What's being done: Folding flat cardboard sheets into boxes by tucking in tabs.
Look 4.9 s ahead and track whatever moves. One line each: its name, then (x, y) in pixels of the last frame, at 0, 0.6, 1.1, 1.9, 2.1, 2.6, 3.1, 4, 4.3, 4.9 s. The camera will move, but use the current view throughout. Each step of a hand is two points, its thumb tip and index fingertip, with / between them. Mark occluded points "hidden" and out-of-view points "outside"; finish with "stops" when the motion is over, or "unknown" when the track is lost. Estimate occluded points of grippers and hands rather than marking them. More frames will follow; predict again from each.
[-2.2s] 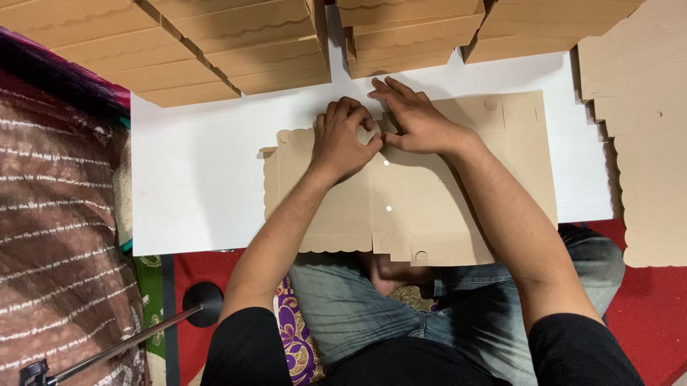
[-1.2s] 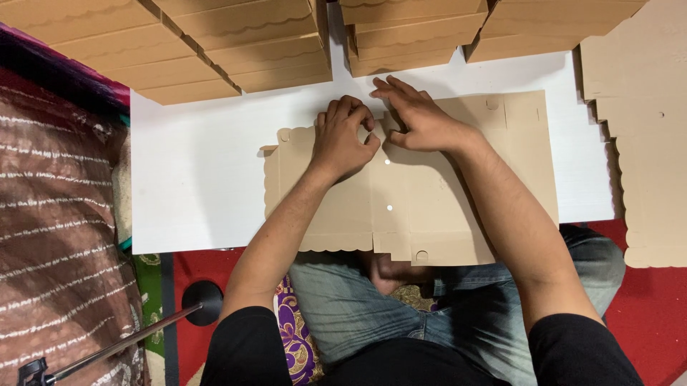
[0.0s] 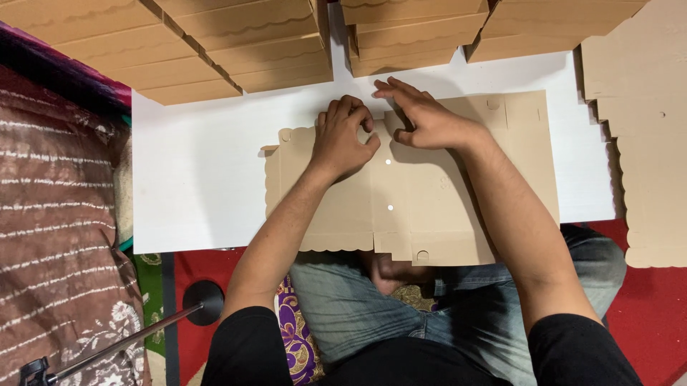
left hand: (371, 141)/(364, 134) (383, 137)/(365, 132) (384, 136)/(365, 130) (373, 141)/(366, 134) (377, 140)/(365, 133) (379, 138)/(365, 133) (373, 140)/(366, 132) (376, 136)/(366, 133) (372, 138)/(367, 133) (381, 136)/(366, 133)
right hand: (402, 136)/(377, 96) (391, 138)/(377, 96) (394, 138)/(377, 97) (401, 139)/(379, 97) (397, 138)/(378, 97) (394, 138)/(378, 99) (404, 139)/(382, 102) (399, 139)/(386, 107) stops

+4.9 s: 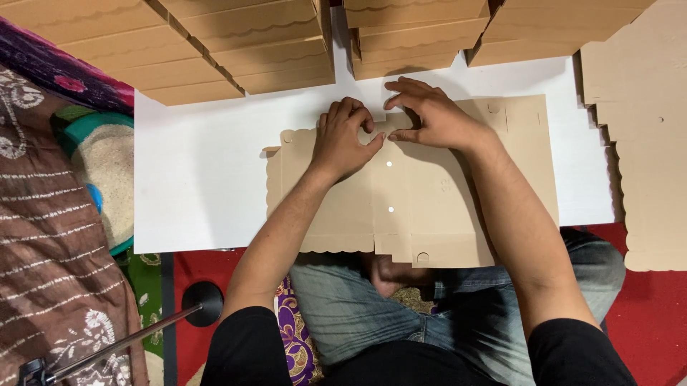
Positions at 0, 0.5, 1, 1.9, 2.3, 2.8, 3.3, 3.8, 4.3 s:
right hand: (392, 142)/(388, 111) (409, 139)/(395, 108) (394, 142)/(390, 111) (393, 141)/(388, 114) (400, 140)/(389, 114) stops

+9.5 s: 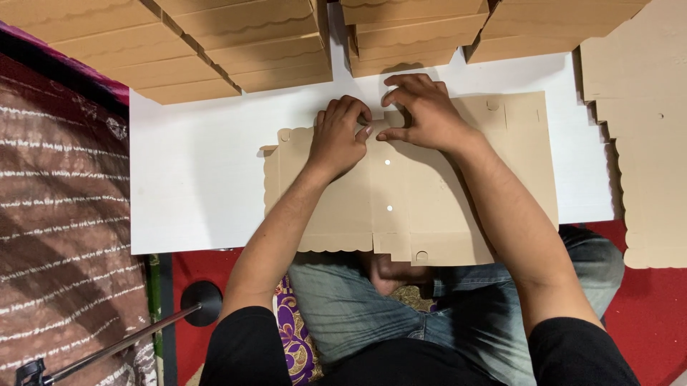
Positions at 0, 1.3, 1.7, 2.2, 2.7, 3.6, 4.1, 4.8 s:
flat brown die-cut cardboard box sheet: (413, 182) (413, 182) (413, 182) (414, 186) (392, 204) (327, 215) (347, 199) (347, 199)
left hand: (369, 130)/(367, 123) (377, 135)/(368, 125) (381, 136)/(367, 126) (379, 141)/(369, 132) (367, 154)/(356, 146) (298, 162)/(286, 154) (335, 148)/(340, 144) (387, 151)/(362, 136)
right hand: (383, 139)/(386, 108) (396, 141)/(393, 109) (390, 143)/(388, 113) (388, 144)/(390, 111) (409, 158)/(408, 120) (419, 167)/(410, 166) (453, 139)/(445, 141) (430, 152)/(423, 146)

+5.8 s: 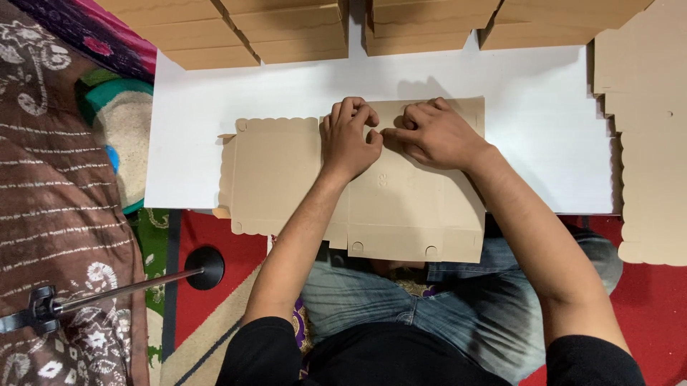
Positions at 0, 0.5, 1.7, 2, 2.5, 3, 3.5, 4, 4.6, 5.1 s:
left hand: (371, 137)/(372, 129) (363, 136)/(370, 131) (378, 136)/(371, 130) (387, 135)/(370, 129) (389, 134)/(370, 130) (377, 136)/(370, 132) (363, 137)/(368, 133) (357, 136)/(367, 132) (360, 137)/(367, 130) (386, 136)/(372, 126)
right hand: (402, 143)/(399, 136) (401, 142)/(393, 137) (448, 125)/(445, 136) (434, 129)/(432, 133) (415, 133)/(409, 138) (417, 132)/(422, 137) (441, 127)/(439, 136) (451, 128)/(444, 137) (453, 126)/(444, 137) (444, 129)/(436, 135)

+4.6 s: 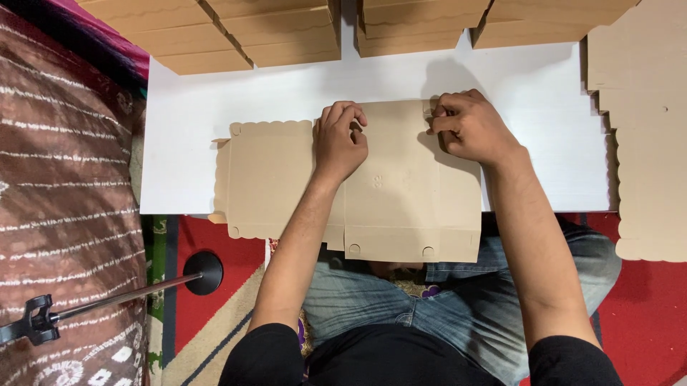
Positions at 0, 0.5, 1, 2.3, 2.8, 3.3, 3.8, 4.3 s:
left hand: (355, 138)/(361, 130) (380, 137)/(366, 127) (383, 136)/(365, 128) (360, 140)/(362, 135) (352, 140)/(361, 137) (348, 141)/(361, 136) (370, 141)/(366, 135) (383, 138)/(368, 133)
right hand: (446, 125)/(437, 137) (437, 128)/(430, 135) (408, 132)/(405, 138) (428, 129)/(427, 136) (442, 130)/(440, 137) (449, 129)/(449, 136) (444, 131)/(438, 137) (431, 135)/(430, 140)

